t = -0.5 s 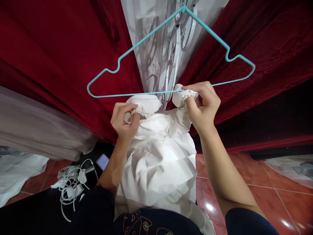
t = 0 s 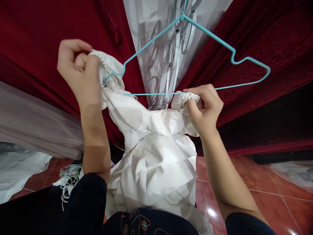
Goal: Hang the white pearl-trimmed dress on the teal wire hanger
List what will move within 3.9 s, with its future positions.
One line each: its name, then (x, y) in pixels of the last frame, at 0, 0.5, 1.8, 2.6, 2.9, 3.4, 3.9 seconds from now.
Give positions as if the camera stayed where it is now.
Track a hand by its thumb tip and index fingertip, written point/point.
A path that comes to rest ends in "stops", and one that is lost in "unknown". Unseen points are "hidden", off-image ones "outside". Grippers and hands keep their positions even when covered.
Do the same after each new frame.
teal wire hanger: (180, 59) (182, 58) (176, 57) (173, 57) (175, 58) (178, 57) (178, 58)
left hand: (94, 46)/(90, 53) (161, 94)/(172, 96) (152, 97)/(167, 96) (153, 97)/(167, 97) (154, 98)/(169, 96) (140, 87)/(138, 71) (104, 86)/(108, 83)

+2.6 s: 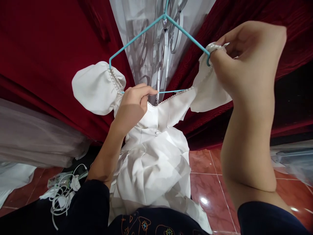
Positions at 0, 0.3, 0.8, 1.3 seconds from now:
left hand: (146, 97)/(160, 96) (147, 98)/(161, 96) (132, 87)/(129, 71) (93, 87)/(98, 84)
right hand: (217, 53)/(214, 52) (225, 71)/(224, 54) (170, 101)/(165, 92) (170, 93)/(166, 92)

